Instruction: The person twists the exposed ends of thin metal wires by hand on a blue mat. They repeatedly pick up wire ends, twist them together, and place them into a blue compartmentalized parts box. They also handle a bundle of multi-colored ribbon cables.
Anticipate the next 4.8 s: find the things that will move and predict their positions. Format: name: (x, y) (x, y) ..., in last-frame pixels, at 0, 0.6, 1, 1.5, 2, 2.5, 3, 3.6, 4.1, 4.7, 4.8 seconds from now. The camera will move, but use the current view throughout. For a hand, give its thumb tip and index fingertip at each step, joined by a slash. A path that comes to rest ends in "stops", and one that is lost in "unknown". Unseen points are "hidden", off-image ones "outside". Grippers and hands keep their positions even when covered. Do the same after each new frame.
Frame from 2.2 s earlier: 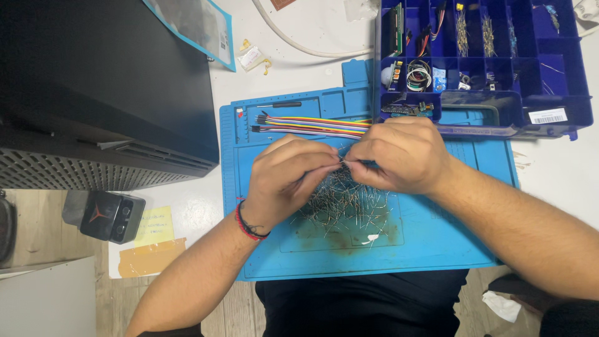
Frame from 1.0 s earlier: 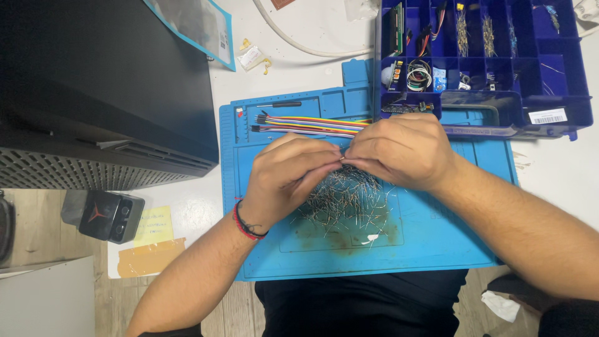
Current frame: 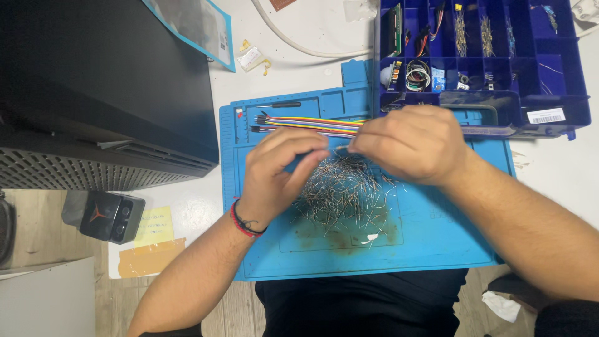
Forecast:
small thin-lead resistor: (343, 148) (507, 16) hidden hidden hidden hidden hidden hidden hidden hidden hidden
small thin-lead resistor: hidden hidden hidden hidden hidden (341, 159) (339, 157) (341, 154) (341, 154) (351, 147) (355, 141)
left hand: (325, 149)/(326, 143) (318, 141)/(317, 132) (326, 166)/(336, 145) (323, 171)/(325, 170) (336, 159)/(342, 155) (338, 163)/(340, 151) (338, 165)/(338, 151) (337, 161)/(340, 150) (336, 159)/(337, 153) (346, 147)/(343, 146) (348, 150)/(344, 148)
right hand: (356, 139)/(356, 142) (511, 18)/(523, 20) (505, 1)/(513, 17) (440, 47)/(440, 59) (347, 161)/(350, 146) (347, 153)/(349, 156) (345, 157)/(344, 157) (346, 152)/(344, 154) (343, 150)/(350, 154) (364, 140)/(364, 143) (375, 150)/(366, 147)

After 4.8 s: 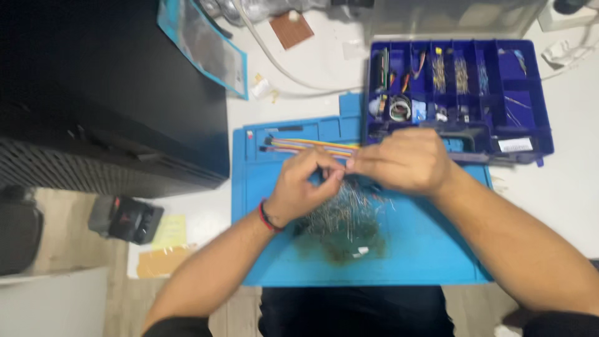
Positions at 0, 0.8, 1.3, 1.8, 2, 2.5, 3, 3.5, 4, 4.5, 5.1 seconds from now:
small thin-lead resistor: (345, 168) (353, 164) (349, 167) (344, 167) (344, 167) (344, 169) (342, 163) (333, 157) (339, 160) stops
left hand: (341, 176)/(338, 174) (340, 171)/(338, 161) (344, 176)/(344, 167) (338, 171)/(340, 165) (334, 168)/(340, 166) (337, 170)/(339, 168) (334, 165)/(333, 159) (335, 164)/(327, 147) (338, 169)/(333, 157) (341, 167)/(336, 157) (341, 167)/(338, 159)
right hand: (358, 176)/(354, 173) (355, 161)/(360, 160) (348, 165)/(353, 167) (346, 165)/(350, 167) (348, 164)/(351, 165) (346, 167)/(348, 167) (350, 157)/(351, 158) (356, 145)/(352, 146) (345, 159)/(338, 157) (344, 162)/(336, 160) (347, 162)/(341, 156)

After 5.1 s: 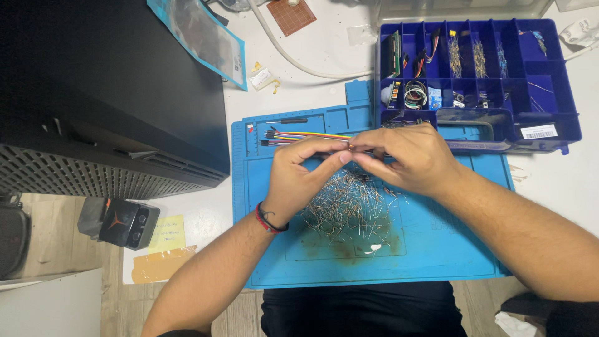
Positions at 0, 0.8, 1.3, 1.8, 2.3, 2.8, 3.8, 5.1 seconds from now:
purple, white and red ribbon cable: (285, 142) (285, 142) (285, 142) (285, 142) (285, 142) (285, 142) (285, 142) (348, 154)
left hand: (351, 153)/(349, 145) (346, 151)/(351, 145) (349, 153)/(352, 146) (345, 154)/(351, 150) (341, 150)/(344, 139) (342, 146)/(340, 127) (305, 127)/(307, 125) (326, 154)/(325, 151)
right hand: (358, 148)/(353, 141) (348, 161)/(338, 133) (347, 169)/(340, 131) (353, 152)/(349, 155) (360, 145)/(356, 151) (514, 21)/(517, 16) (435, 87)/(427, 81) (422, 92)/(414, 90)

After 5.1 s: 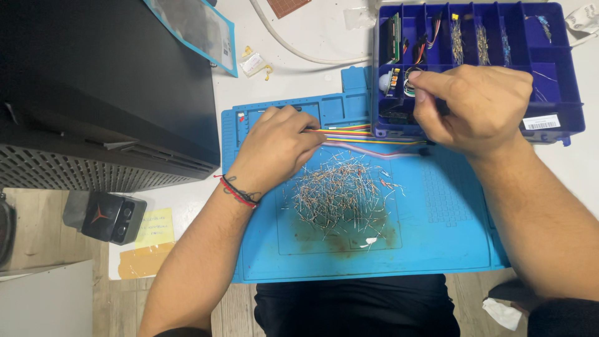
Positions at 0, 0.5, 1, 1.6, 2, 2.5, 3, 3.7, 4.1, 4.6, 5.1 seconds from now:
purple, white and red ribbon cable: (344, 145) (339, 116) (344, 141) (341, 151) (352, 146) (345, 138) (354, 144) (360, 125) (322, 125) (326, 145) (343, 171)
left hand: (320, 145)/(319, 142) (309, 118)/(311, 112) (329, 140)/(328, 137) (332, 151)/(355, 143) (344, 154)/(359, 142) (345, 151)/(353, 139) (345, 154)/(353, 140) (332, 145)/(328, 170) (301, 127)/(318, 158) (316, 136)/(328, 161) (338, 155)/(332, 174)
right hand: (423, 79)/(414, 77) (379, 124)/(374, 116) (360, 150)/(360, 140) (359, 162)/(355, 160) (367, 147)/(367, 139) (361, 136)/(359, 126) (368, 134)/(370, 127) (379, 115)/(389, 114) (343, 150)/(345, 148) (330, 177)/(321, 166) (342, 169)/(337, 159)

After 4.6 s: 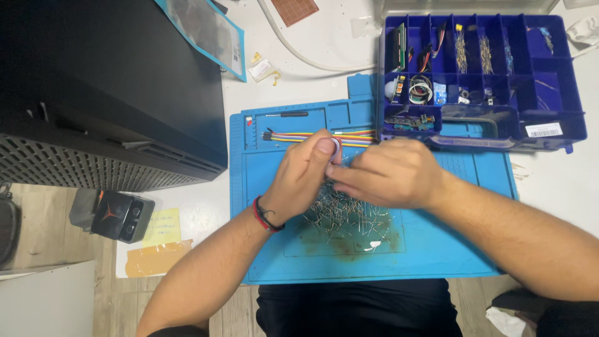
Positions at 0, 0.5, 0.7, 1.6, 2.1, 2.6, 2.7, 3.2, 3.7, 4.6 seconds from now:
purple, white and red ribbon cable: (336, 148) (351, 174) (357, 159) (360, 152) (348, 141) (360, 142) (378, 120) (424, 26) (417, 50) (418, 51)
left hand: (325, 139)/(335, 164) (346, 158)/(340, 177) (344, 151)/(342, 167) (344, 153)/(351, 148) (337, 141)/(344, 128) (350, 158)/(355, 132) (351, 159)/(345, 122) (348, 152)/(345, 138) (349, 152)/(344, 145) (330, 139)/(324, 138)
right hand: (338, 180)/(330, 169) (349, 173)/(344, 162) (358, 158)/(349, 150) (356, 164)/(351, 144) (357, 146)/(354, 141) (366, 140)/(369, 144) (386, 118)/(391, 121) (432, 36)/(432, 15) (416, 40)/(420, 15) (416, 60)/(419, 41)

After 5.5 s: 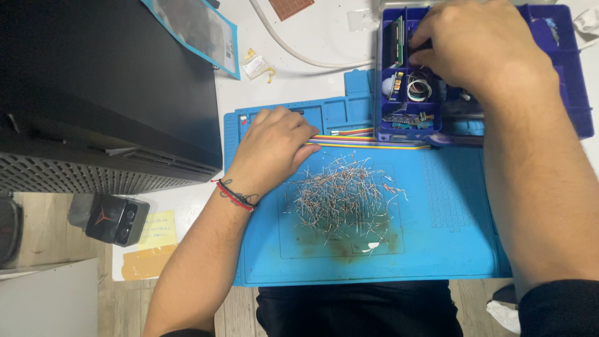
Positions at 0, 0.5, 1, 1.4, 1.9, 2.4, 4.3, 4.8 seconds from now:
short rainbow ribbon cable: (358, 131) (358, 131) (355, 132) (340, 140) (363, 151) (365, 134) (464, 27) (442, 24)
long yellow-edged ribbon cable: (350, 143) (350, 143) (349, 153) (349, 161) stops
left hand: (321, 147)/(313, 137) (339, 165)/(343, 141) (348, 175)/(338, 152) (346, 167)/(337, 153) (339, 146)/(340, 145) (324, 132)/(330, 129) (335, 136)/(327, 112) (338, 138)/(333, 122)
right hand: (420, 59)/(416, 48) (425, 40)/(425, 29) (439, 34)/(441, 17) (434, 37)/(438, 15) (421, 52)/(421, 27) (391, 129)/(366, 111) (469, 5)/(504, 22) (454, 1)/(457, 24)

